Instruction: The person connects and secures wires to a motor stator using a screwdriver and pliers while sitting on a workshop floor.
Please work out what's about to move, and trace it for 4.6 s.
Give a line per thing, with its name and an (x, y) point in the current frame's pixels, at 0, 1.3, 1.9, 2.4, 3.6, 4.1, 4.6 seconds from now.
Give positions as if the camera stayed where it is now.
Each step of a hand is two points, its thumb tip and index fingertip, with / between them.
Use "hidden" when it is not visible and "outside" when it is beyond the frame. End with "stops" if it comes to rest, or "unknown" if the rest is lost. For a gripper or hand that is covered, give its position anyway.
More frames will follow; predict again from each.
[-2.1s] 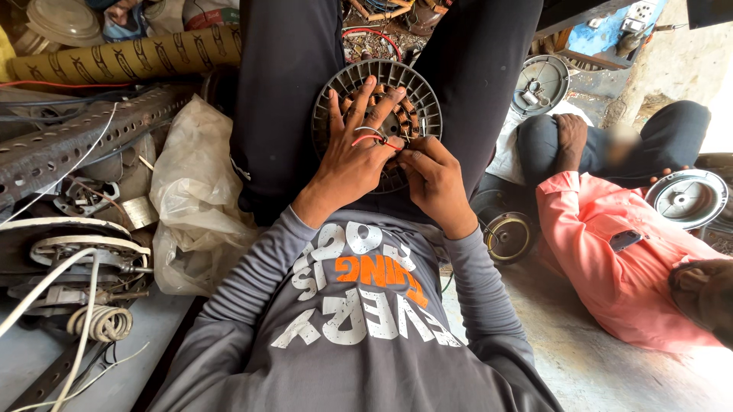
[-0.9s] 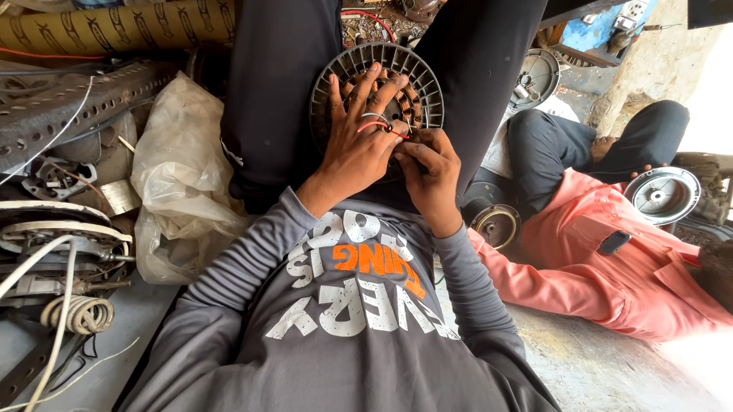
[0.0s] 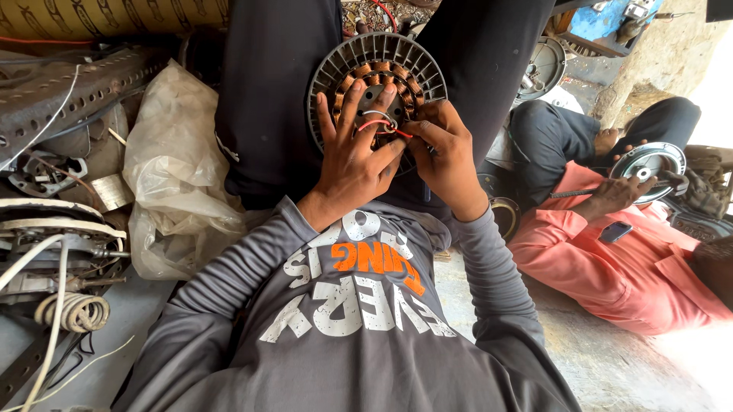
left hand: (398, 149)/(398, 144) (397, 136)/(397, 145) (400, 134)/(396, 144) (398, 128)/(393, 136) (405, 135)/(408, 127) (404, 152)/(406, 148) (402, 145)/(398, 147)
right hand: (410, 139)/(405, 124) (413, 127)/(412, 113) (413, 133)/(414, 121) (414, 133)/(414, 121) (419, 150)/(423, 139) (416, 137)/(406, 117) (418, 138)/(409, 122)

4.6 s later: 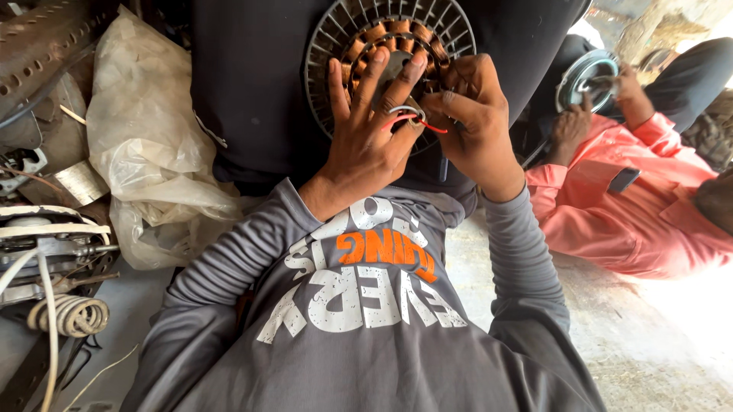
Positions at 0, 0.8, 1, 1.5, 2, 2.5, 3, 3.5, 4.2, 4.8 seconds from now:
left hand: (413, 123)/(408, 125) (409, 109)/(401, 109) (410, 107)/(406, 106) (392, 130)/(392, 120) (401, 142)/(396, 125) (411, 126)/(404, 122) (404, 107)/(397, 112) (405, 135)/(394, 123) (403, 121)/(393, 118) (398, 112)/(390, 121)
right hand: (432, 115)/(423, 99) (415, 126)/(419, 117) (414, 126)/(422, 116) (426, 125)/(431, 109) (429, 123)/(423, 108) (424, 123)/(422, 106) (419, 131)/(420, 116) (432, 134)/(441, 120) (417, 121)/(415, 108) (411, 128)/(421, 117)

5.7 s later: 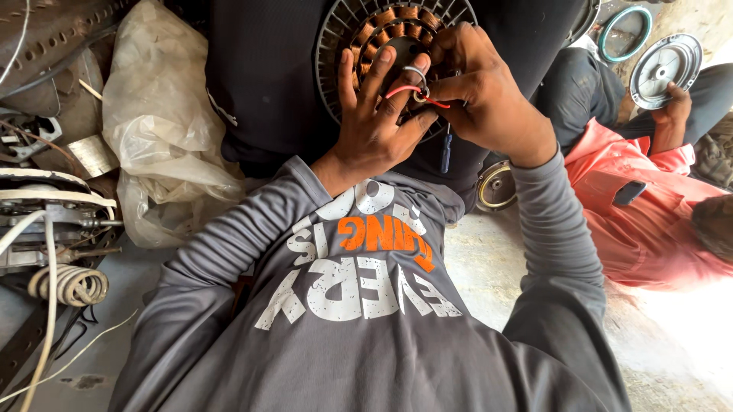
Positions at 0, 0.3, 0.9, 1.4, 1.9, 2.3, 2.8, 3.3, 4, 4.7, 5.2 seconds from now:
copper-wound motor stator with shaft and lead wires: (402, 59) (401, 59) (398, 58) (399, 59) (402, 52) (401, 60) (417, 61) (410, 64) (413, 66) stops
left hand: (429, 115)/(432, 106) (424, 113)/(427, 105) (424, 109)/(420, 90) (415, 105)/(410, 98) (411, 98)/(408, 95) (414, 100)/(410, 100) (418, 114)/(411, 106) (425, 124)/(420, 111) (433, 110)/(422, 104) (424, 104)/(423, 104) (439, 130)/(424, 113)
right hand: (429, 113)/(418, 95) (426, 112)/(417, 94) (432, 103)/(426, 88) (435, 102)/(431, 91) (431, 108)/(432, 89) (427, 114)/(432, 99) (452, 111)/(448, 95) (441, 111)/(431, 96) (441, 112)/(433, 89) (428, 131)/(433, 119) (449, 116)/(448, 99)

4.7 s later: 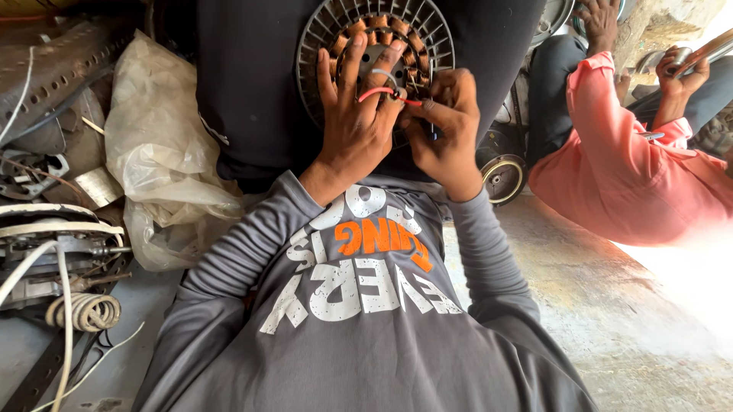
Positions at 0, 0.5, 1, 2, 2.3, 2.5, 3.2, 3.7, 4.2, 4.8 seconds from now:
left hand: (396, 96)/(396, 96) (414, 119)/(397, 104) (408, 112)/(399, 98) (399, 103)/(393, 103) (396, 94)/(393, 96) (396, 97)/(392, 95) (399, 97)/(407, 81) (391, 101)/(399, 87) (388, 110)/(386, 104) (390, 106)/(389, 101)
right hand: (403, 122)/(406, 109) (421, 104)/(416, 87) (408, 107)/(402, 87) (413, 108)/(414, 93) (407, 111)/(412, 96) (409, 109)/(415, 98) (405, 111)/(411, 93) (427, 91)/(433, 87) (431, 117)/(411, 99) (416, 100)/(413, 98)

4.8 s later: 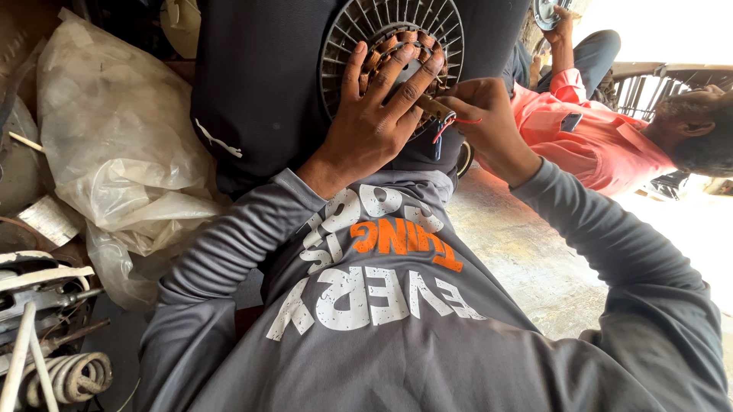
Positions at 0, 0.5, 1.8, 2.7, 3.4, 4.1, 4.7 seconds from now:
right hand: (440, 102)/(437, 100) (456, 118)/(433, 100) (457, 120)/(453, 110) (442, 114)/(429, 92) (454, 114)/(442, 98) (417, 107)/(442, 103) (443, 123)/(452, 112)

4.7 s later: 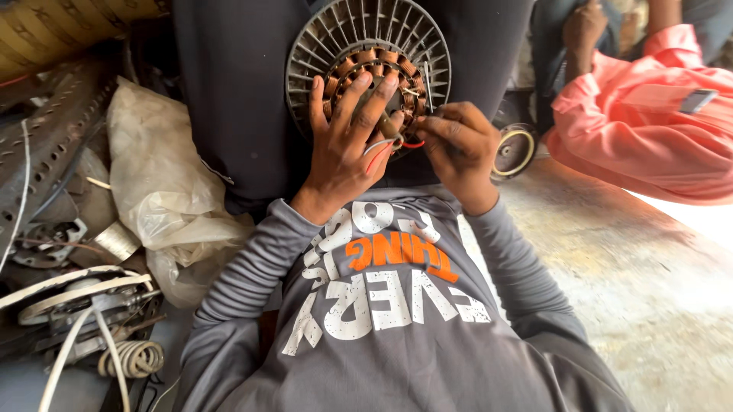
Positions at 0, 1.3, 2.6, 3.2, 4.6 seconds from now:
small blue-handled screwdriver: (431, 105) (431, 105) (431, 105) (432, 129) (447, 109)
left hand: (396, 128)/(401, 111) (395, 129)/(404, 118) (395, 137)/(401, 128) (398, 129)/(405, 111) (407, 107)/(404, 101)
right hand: (421, 131)/(425, 120) (417, 109)/(425, 107) (426, 122)/(425, 111) (431, 160)/(451, 136) unknown

